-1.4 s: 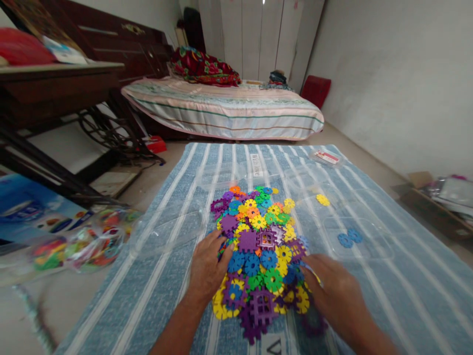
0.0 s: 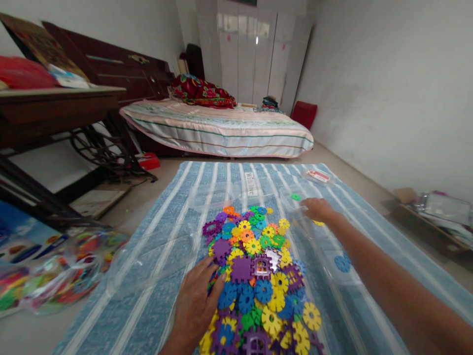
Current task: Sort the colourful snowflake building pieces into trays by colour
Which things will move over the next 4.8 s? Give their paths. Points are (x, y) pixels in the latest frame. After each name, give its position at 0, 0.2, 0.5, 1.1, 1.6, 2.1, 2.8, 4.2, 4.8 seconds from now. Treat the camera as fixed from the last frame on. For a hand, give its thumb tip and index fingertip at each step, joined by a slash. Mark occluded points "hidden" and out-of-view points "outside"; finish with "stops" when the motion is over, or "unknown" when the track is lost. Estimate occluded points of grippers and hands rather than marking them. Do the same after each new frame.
purple solid square piece: (273, 258) (273, 258) (273, 258) (273, 258) (273, 258) (273, 258) (279, 261) (360, 232) (360, 232)
purple window piece: (262, 266) (262, 266) (262, 266) (262, 266) (262, 266) (262, 266) (262, 266) (264, 280) (266, 279)

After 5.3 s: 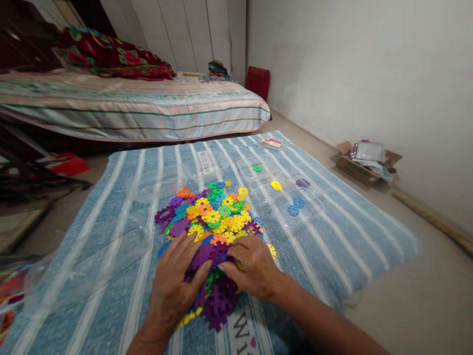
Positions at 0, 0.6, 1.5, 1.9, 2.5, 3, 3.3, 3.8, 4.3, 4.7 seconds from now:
purple window piece: (220, 254) (218, 266) (213, 273) (213, 261) (302, 173) (294, 183) (292, 183) (293, 184) (298, 190) (298, 190)
purple solid square piece: (202, 256) (207, 266) (206, 266) (195, 270) hidden hidden hidden hidden hidden hidden
left hand: (205, 262)/(202, 244) (212, 267)/(217, 252) (205, 266)/(210, 255) (201, 265)/(202, 254) (200, 266)/(201, 256) (199, 267)/(201, 257) (200, 267)/(202, 258) (200, 266)/(203, 258) (201, 268)/(205, 261) (202, 268)/(206, 261)
right hand: (221, 265)/(229, 264) (223, 262)/(230, 266) (220, 272)/(222, 268) (230, 263)/(227, 259) (302, 182)/(306, 179) (295, 183)/(299, 191) (294, 183)/(296, 190) (295, 188)/(295, 185) (278, 205)/(279, 195) (277, 206)/(278, 198)

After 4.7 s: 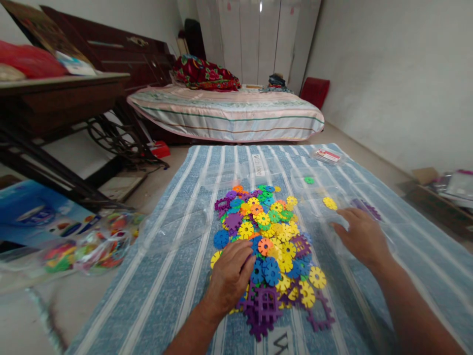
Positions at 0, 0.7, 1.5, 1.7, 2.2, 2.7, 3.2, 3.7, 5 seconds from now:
blue snowflake piece: (271, 271) (271, 270) (336, 237) (349, 238) (353, 241) (356, 246) (359, 250) stops
purple window piece: (301, 246) (301, 246) (301, 246) (301, 246) (301, 246) (301, 246) (301, 246) (300, 244) (373, 214)
left hand: (252, 259)/(256, 253) (247, 254)/(249, 249) (238, 249)/(240, 246) (237, 248)/(239, 245) (232, 244)/(234, 242) (227, 242)/(227, 240) (228, 243)/(229, 242) (228, 242)/(228, 242) (231, 244)/(232, 243)
right hand: (334, 221)/(335, 213) (275, 275)/(269, 258) (341, 238)/(339, 237) (357, 234)/(354, 233) (355, 235)/(355, 237) (350, 235)/(350, 236) (305, 245)/(303, 243) (304, 243)/(295, 239) (310, 271)/(305, 262)

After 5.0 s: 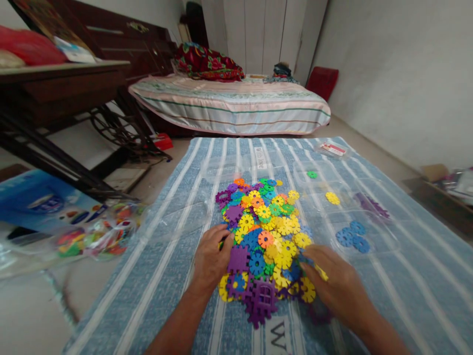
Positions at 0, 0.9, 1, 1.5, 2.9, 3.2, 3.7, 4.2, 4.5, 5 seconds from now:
orange snowflake piece: (265, 239) (265, 239) (265, 239) (265, 235) (254, 173) stops
yellow snowflake piece: hidden hidden hidden hidden hidden (267, 214) (278, 219) (323, 199) stops
left hand: (230, 235)/(231, 235) (235, 238)/(237, 237) (236, 238)/(238, 237) (240, 241)/(241, 237) (237, 238)/(240, 236) (238, 238)/(241, 237) (229, 233)/(231, 232) (230, 234)/(233, 233) stops
right hand: (308, 264)/(303, 255) (283, 284)/(290, 255) (284, 282)/(289, 255) (267, 249)/(269, 239) (267, 219)/(266, 213) (265, 219)/(265, 212) (276, 214)/(273, 215) (300, 215)/(296, 212) (280, 240)/(277, 234) (270, 241)/(266, 235)

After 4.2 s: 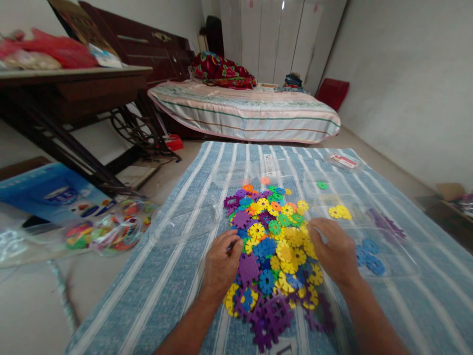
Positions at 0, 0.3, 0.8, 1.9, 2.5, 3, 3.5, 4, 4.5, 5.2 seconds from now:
purple solid square piece: (248, 269) (248, 269) (248, 269) (248, 269) (247, 267) (345, 221) (372, 226) (401, 231) stops
small dark blue piece: hidden hidden hidden hidden hidden hidden hidden hidden (221, 226) (182, 238)
left hand: (239, 241)/(241, 240) (239, 242)/(241, 241) (239, 243)/(242, 243) (240, 243)/(244, 244) (242, 239)/(241, 238) (247, 244)/(245, 244) (258, 257)/(253, 252) (260, 262)/(261, 266) (217, 227)/(219, 226) (190, 241)/(186, 239)
right hand: (313, 228)/(308, 224) (290, 252)/(287, 245) (279, 252)/(275, 246) (254, 282)/(252, 263) (244, 280)/(249, 267) (355, 226)/(358, 228) unknown

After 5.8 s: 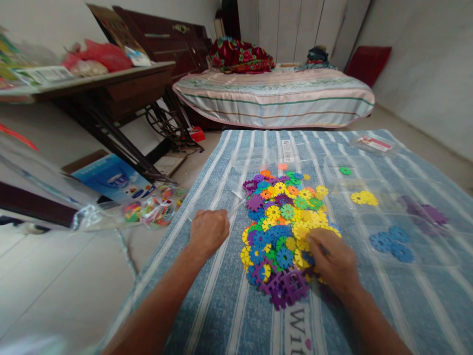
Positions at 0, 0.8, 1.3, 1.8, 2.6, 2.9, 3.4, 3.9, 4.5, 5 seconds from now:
purple arched window piece: (293, 286) (292, 286) (310, 270) (453, 197) (430, 208) stops
blue snowflake piece: hidden hidden hidden (311, 253) (318, 255) (317, 254) (380, 232) (388, 231) stops
purple square frame piece: hidden hidden hidden (322, 266) (322, 266) (322, 266) (322, 266) (323, 268) (322, 267) (447, 187)
left hand: (225, 218)/(224, 223) (263, 261)/(266, 249) (272, 256)/(277, 249) (276, 252)/(278, 248) (278, 241)/(279, 242) (276, 240)/(278, 242) stops
right hand: (312, 241)/(307, 240) (293, 302)/(288, 271) (308, 283)/(309, 253) (425, 199)/(455, 204) (318, 263)/(319, 250) (312, 260)/(311, 248) (356, 246)/(351, 242) (326, 266)/(323, 254) (323, 263)/(317, 262) (459, 186)/(458, 189)

